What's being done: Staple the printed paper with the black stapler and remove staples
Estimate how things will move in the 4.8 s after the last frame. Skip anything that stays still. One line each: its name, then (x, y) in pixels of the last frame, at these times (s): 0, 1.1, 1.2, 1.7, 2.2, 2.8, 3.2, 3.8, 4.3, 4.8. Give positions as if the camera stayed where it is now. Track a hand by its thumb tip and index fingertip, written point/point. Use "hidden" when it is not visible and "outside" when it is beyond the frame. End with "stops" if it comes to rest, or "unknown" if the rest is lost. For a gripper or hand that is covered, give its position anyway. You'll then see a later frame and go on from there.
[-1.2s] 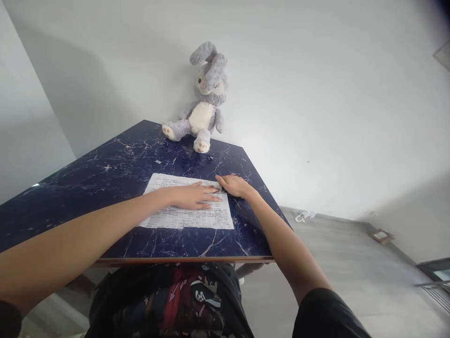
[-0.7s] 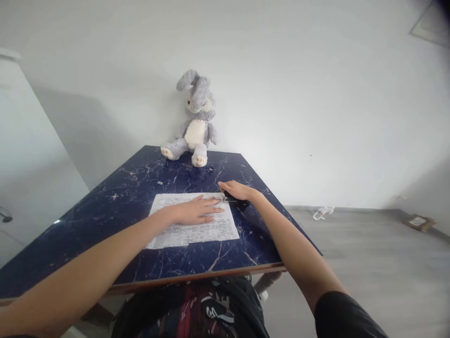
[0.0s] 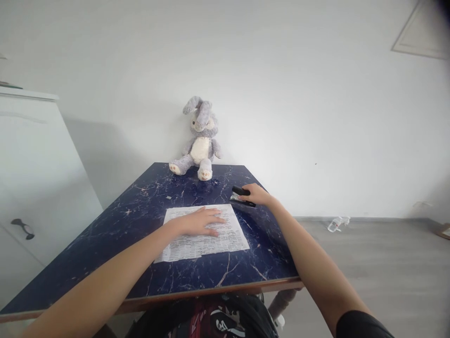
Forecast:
black stapler: (243, 197) (215, 213) (215, 213) (215, 213) (215, 213) (215, 214) (215, 213) (215, 213) (211, 203) (216, 198)
left hand: (219, 237)/(226, 224) (174, 200)/(181, 197) (175, 200)/(182, 197) (205, 191)/(209, 198) (202, 190)/(208, 199) (204, 193)/(209, 200) (204, 193)/(209, 201) (202, 192)/(208, 201) (199, 192)/(202, 197) (194, 191)/(196, 193)
right hand: (238, 197)/(244, 197) (226, 221)/(218, 213) (226, 220)/(218, 214) (225, 219)/(217, 215) (225, 220)/(217, 215) (225, 220)/(217, 216) (226, 221)/(217, 216) (219, 223)/(216, 214) (220, 203)/(210, 200) (222, 205)/(215, 201)

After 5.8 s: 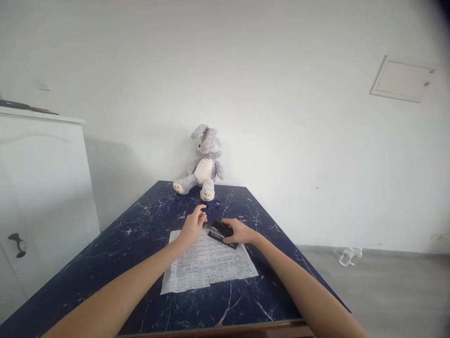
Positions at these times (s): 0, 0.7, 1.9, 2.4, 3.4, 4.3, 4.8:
left hand: (207, 215)/(208, 209) (220, 226)/(217, 224) (186, 220)/(192, 217) (186, 221)/(189, 222) (209, 218)/(206, 220) (207, 226)/(208, 225) (210, 230)/(212, 228)
right hand: (224, 240)/(223, 233) (219, 227)/(213, 223) (243, 218)/(241, 215) (220, 232)/(216, 222) (220, 239)/(212, 222) stops

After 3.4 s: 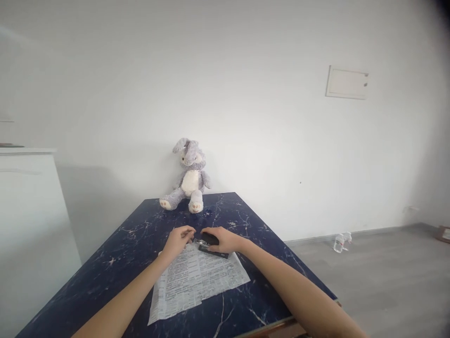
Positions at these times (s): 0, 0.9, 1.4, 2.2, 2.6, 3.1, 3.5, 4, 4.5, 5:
black stapler: (212, 245) (212, 246) (213, 246) (213, 245) (210, 249) (209, 249) (228, 244) (231, 244) (237, 239) (176, 259)
printed paper: (196, 277) (196, 277) (196, 277) (196, 277) (196, 277) (196, 277) (214, 261) (213, 262) (218, 256) (155, 292)
left hand: (195, 232)/(194, 235) (195, 241)/(197, 240) (199, 244)/(201, 242) (196, 248)/(201, 241) (202, 253)/(205, 243) (191, 238)/(196, 239) (194, 241)/(196, 240) (193, 240)/(197, 240) (189, 234)/(193, 234) (159, 218)/(164, 212)
right hand: (208, 252)/(199, 236) (209, 252)/(200, 237) (209, 251)/(201, 238) (210, 250)/(205, 240) (207, 255)/(203, 248) (209, 255)/(207, 248) (225, 250)/(225, 244) (223, 234)/(222, 223) (228, 232)/(222, 224) (169, 249)/(163, 240)

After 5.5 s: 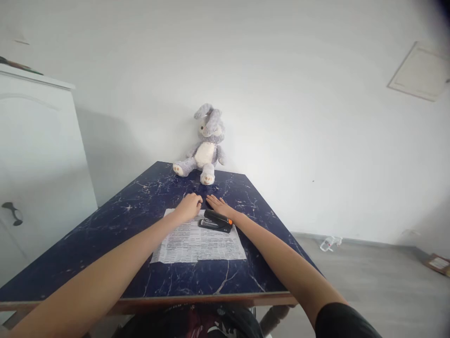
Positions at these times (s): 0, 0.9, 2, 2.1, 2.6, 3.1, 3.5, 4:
black stapler: (216, 222) (249, 209) (245, 222) (245, 222) (242, 220) (242, 219) (242, 219) (236, 218)
printed paper: (200, 237) (204, 231) (213, 233) stops
left hand: (198, 204)/(202, 205) (203, 207)/(205, 210) (223, 234)/(233, 231) (221, 233)/(233, 234) (224, 239)/(223, 242) (221, 229)/(223, 234) (172, 192)/(171, 196) (168, 196)/(164, 197)
right hand: (207, 212)/(203, 202) (249, 212)/(247, 206) (232, 203)/(238, 218) stops

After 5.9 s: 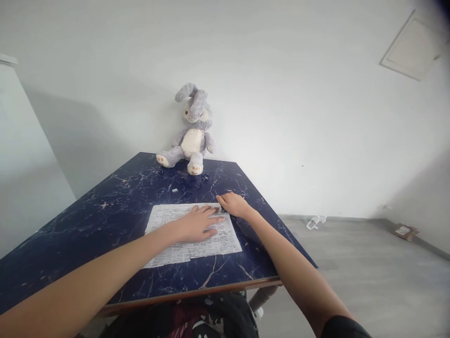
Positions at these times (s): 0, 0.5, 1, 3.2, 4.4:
black stapler: (228, 209) (232, 208) (234, 206) (184, 220) (211, 214)
left hand: (218, 231)/(226, 219) (217, 232)/(225, 220) (215, 229)/(222, 218) (127, 156)/(142, 160) (188, 223)/(194, 210)
right hand: (216, 196)/(221, 206) (215, 202)/(220, 208) (223, 191)/(227, 203) (167, 203)/(166, 195) (220, 223)/(207, 212)

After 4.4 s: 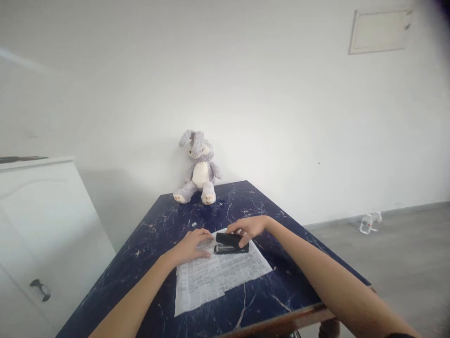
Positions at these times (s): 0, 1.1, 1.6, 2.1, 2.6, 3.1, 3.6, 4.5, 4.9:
black stapler: (231, 243) (230, 236) (221, 231) (219, 232) (227, 236) (222, 245) (229, 243) stops
left hand: (212, 257)/(216, 242) (195, 219)/(207, 226) (202, 224)/(209, 228) (207, 228)/(208, 231) (202, 226)/(202, 230) (213, 236)/(211, 244) (184, 221)/(188, 223) (194, 225)/(193, 222) (196, 222)/(197, 223)
right hand: (242, 252)/(227, 242) (232, 244)/(225, 239) (223, 229)/(214, 228) (221, 230)/(213, 232) (227, 244)/(226, 239) (212, 240)/(208, 239) (237, 210)/(233, 210) (246, 215)/(243, 211) (249, 216)/(246, 214)

